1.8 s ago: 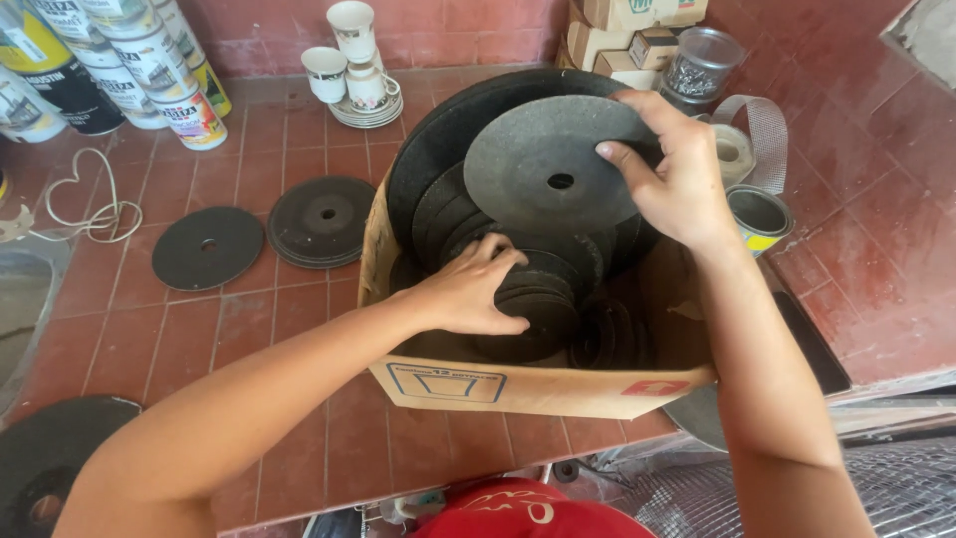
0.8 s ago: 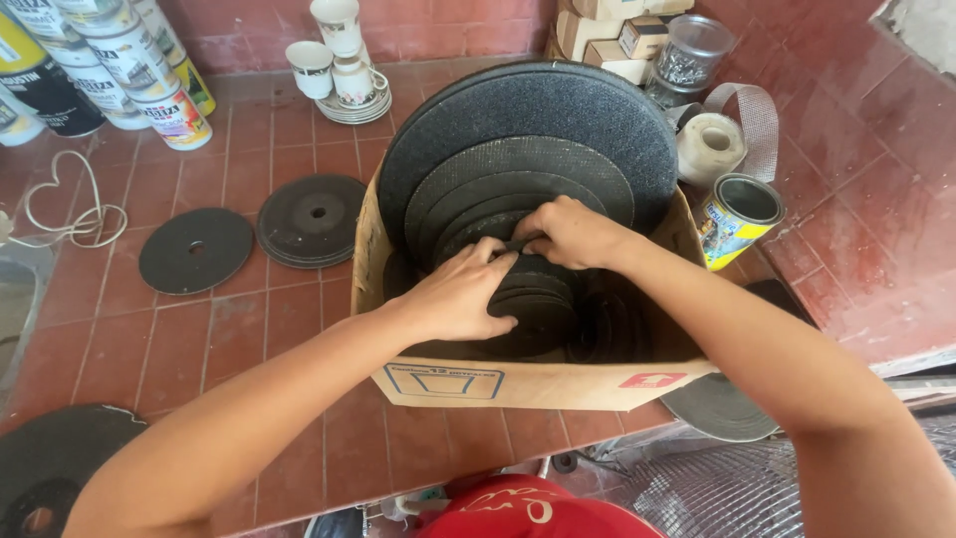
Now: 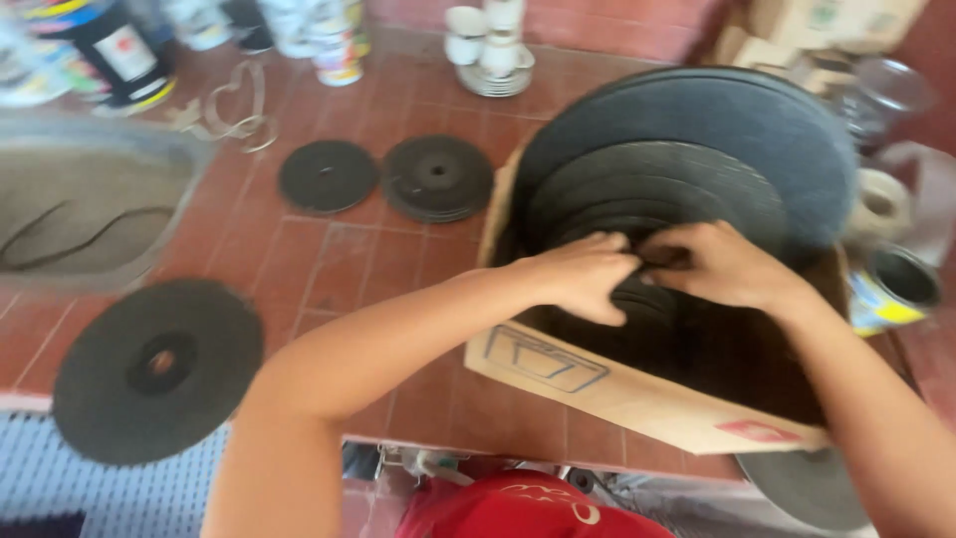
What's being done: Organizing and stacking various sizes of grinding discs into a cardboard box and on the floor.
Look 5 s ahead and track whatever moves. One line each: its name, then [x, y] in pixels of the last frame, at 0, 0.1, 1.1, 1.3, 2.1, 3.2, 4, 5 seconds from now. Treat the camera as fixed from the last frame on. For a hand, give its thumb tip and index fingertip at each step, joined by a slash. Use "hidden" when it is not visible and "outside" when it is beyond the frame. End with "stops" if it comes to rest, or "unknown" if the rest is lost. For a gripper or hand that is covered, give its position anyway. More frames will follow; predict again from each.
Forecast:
dark gray grinding disc: [438, 173] [438, 173] [438, 173] [436, 171] [439, 139] [636, 210] [625, 282] [609, 290]
flat gray grinding disc: hidden hidden hidden hidden [481, 145] [481, 145] [481, 145] [436, 163]
bunch of small black grinding discs: [642, 306] [642, 308] [602, 343] [605, 351] stops
left hand: [615, 321]/[624, 278] [610, 316]/[621, 276] [444, 128]/[435, 101] [445, 189]/[435, 162] [453, 199]/[441, 133] [587, 257]/[636, 239] [555, 136]/[560, 85] [467, 192]/[438, 171]
right hand: [650, 283]/[644, 262] [650, 293]/[642, 262] [635, 378]/[625, 357] [617, 319]/[609, 296] [632, 269]/[630, 241] [729, 179]/[741, 147] [647, 244]/[639, 234] [638, 223]/[642, 220]

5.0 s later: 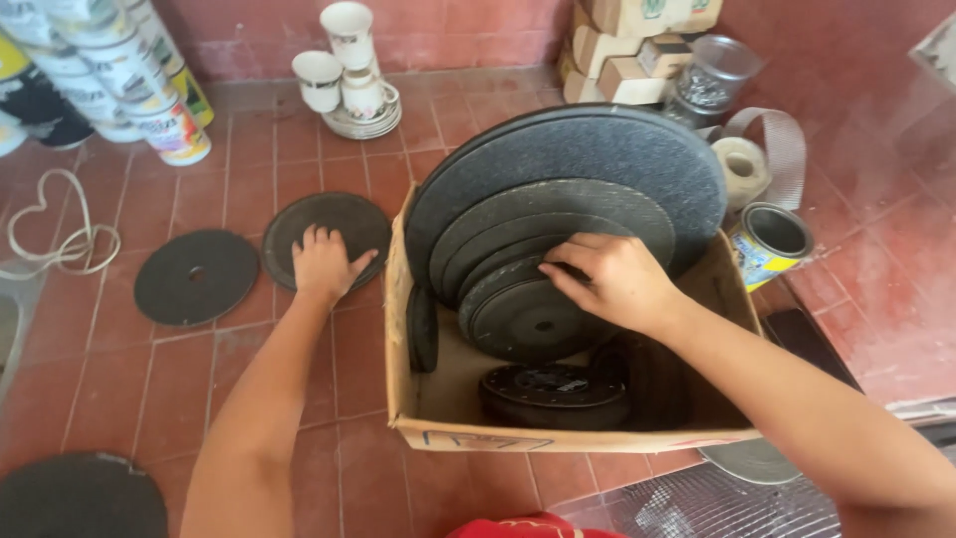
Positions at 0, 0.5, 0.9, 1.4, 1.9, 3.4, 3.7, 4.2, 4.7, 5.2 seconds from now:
flat gray grinding disc: [327, 239] [330, 242] [283, 140] [553, 214] [550, 296] [536, 332] stops
speckled gray grinding disc: hidden hidden [339, 267] [339, 267] hidden [332, 252] [314, 228] [316, 128] [508, 156] [533, 280]
left hand: [371, 255]/[334, 239] [372, 271]/[335, 244] [372, 203]/[298, 149] [551, 282]/[559, 226] [410, 220]/[370, 158] [367, 305]/[327, 252] [353, 226]/[324, 223] [412, 247]/[322, 176] [564, 278]/[517, 204] [358, 192]/[279, 147]
right hand: [548, 270]/[551, 264] [551, 276]/[548, 269] [559, 261]/[553, 248] [657, 204]/[656, 166] [592, 247]/[581, 232] [535, 307]/[524, 275] [521, 299]/[520, 267] [545, 278]/[550, 221] [626, 254]/[641, 199] [598, 270]/[594, 244]

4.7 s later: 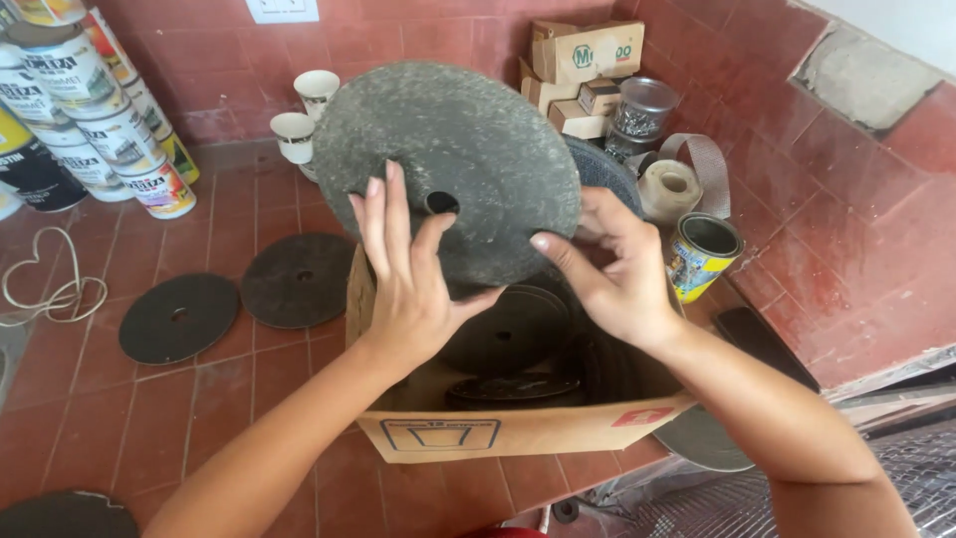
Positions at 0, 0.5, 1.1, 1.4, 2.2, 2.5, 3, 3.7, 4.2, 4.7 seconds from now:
speckled gray grinding disc: [445, 176] [482, 289] [493, 328] [496, 343] stops
smooth gray grinding disc: [302, 278] [302, 278] [302, 278] [280, 279] [296, 279] [279, 277] [246, 153] [485, 210] [507, 256] [498, 305]
left hand: [505, 279]/[452, 214] [316, 217]/[242, 179] [314, 297]/[270, 268] [339, 322]/[302, 286] [345, 321]/[305, 280] [336, 314]/[288, 275] [330, 245]/[273, 159] [452, 301]/[481, 226] [468, 334]/[507, 256] [436, 247]/[382, 182]
right hand: [542, 247]/[547, 199] [536, 272]/[530, 249] [524, 298]/[517, 280] [518, 305]/[515, 286] [512, 290]/[520, 279] [510, 290]/[518, 276] [507, 287]/[512, 273] [599, 200]/[607, 164] [569, 220]/[569, 198] [531, 259]/[526, 245]

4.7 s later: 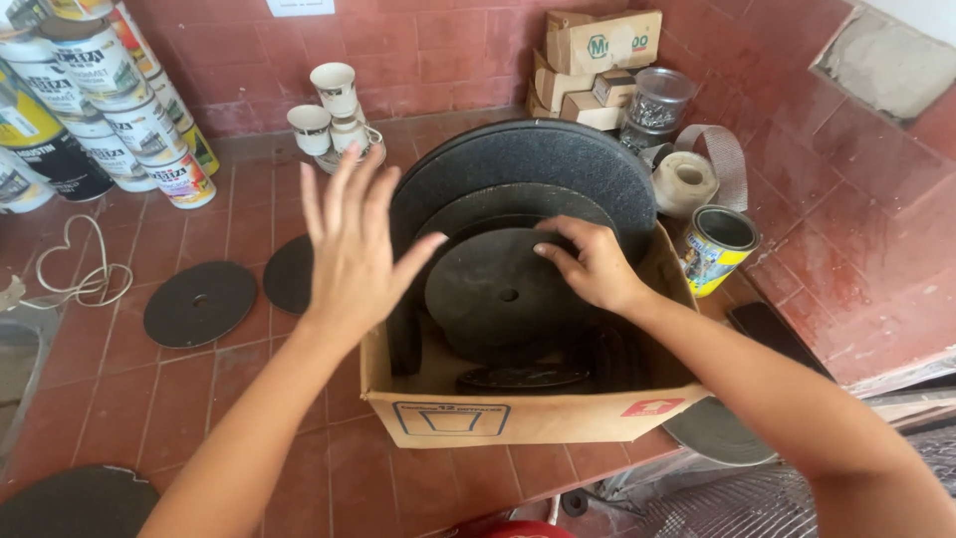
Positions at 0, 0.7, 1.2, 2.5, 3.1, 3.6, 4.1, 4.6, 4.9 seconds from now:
smooth gray grinding disc: [509, 291] [499, 314] [503, 325] [503, 325] [503, 325] [503, 325] [503, 325] hidden hidden
black grinding disc: [290, 275] [290, 275] [310, 270] [332, 121] [525, 206] [519, 217] [506, 275] [507, 314] [513, 325]
gray grinding disc with raised center: hidden hidden hidden [306, 274] [306, 274] [306, 274] [306, 274] [306, 274] [281, 260]
left hand: [449, 232]/[397, 167] [305, 228]/[275, 187] [343, 304]/[312, 267] [411, 219]/[358, 142] [519, 290]/[524, 219] [502, 288]/[527, 236] [340, 199]/[315, 161] [324, 280]/[311, 261] [337, 301]/[317, 266]
right hand: [543, 248]/[538, 233] [529, 283]/[535, 262] [531, 264]/[539, 245] [546, 216]/[550, 207] [629, 149]/[624, 124] [594, 173]/[592, 151] [544, 233]/[535, 219] [522, 277]/[515, 268] [530, 284]/[533, 277]

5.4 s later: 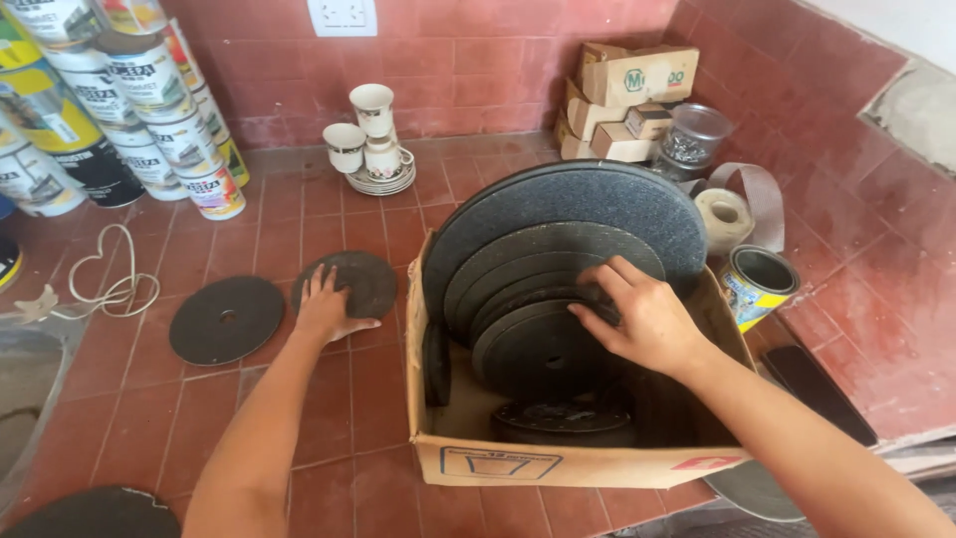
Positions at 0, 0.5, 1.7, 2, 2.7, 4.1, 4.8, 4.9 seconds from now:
gray grinding disc with raised center: [345, 288] [336, 275] [646, 306] [631, 305] [571, 358] [557, 370] [549, 344] [549, 344]
left hand: [375, 324]/[349, 291] [373, 318]/[337, 276] [567, 321]/[598, 288] [560, 316]/[590, 291] [498, 360]/[518, 303] [486, 364]/[493, 300] [463, 341]/[455, 314] [454, 344]/[445, 325]
right hand: [577, 311]/[584, 287] [579, 313]/[584, 281] [695, 247]/[687, 211] [665, 252]/[666, 224] [590, 302]/[585, 288] [589, 324]/[575, 300] [582, 322]/[573, 297] [581, 319]/[569, 292]

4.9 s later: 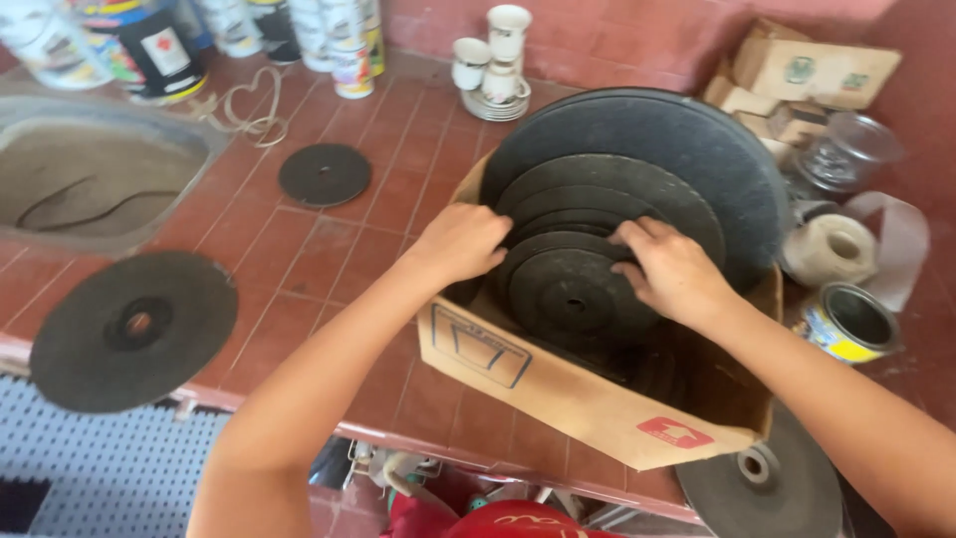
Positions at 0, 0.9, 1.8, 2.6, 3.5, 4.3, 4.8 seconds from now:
bunch of small black grinding discs: [587, 360] [546, 329] [564, 288] [567, 300] [560, 314] [517, 311] hidden
left hand: [497, 251]/[496, 234] [487, 349]/[478, 328] [533, 292]/[525, 276] [531, 335]/[528, 284] [538, 259]/[543, 253] [263, 186]/[274, 177] [278, 208]/[269, 195]
right hand: [624, 272]/[621, 242] [592, 385]/[558, 348] [602, 299]/[594, 285] [598, 376]/[588, 341] [603, 365]/[579, 334] [532, 239]/[520, 221] [354, 170]/[354, 157]

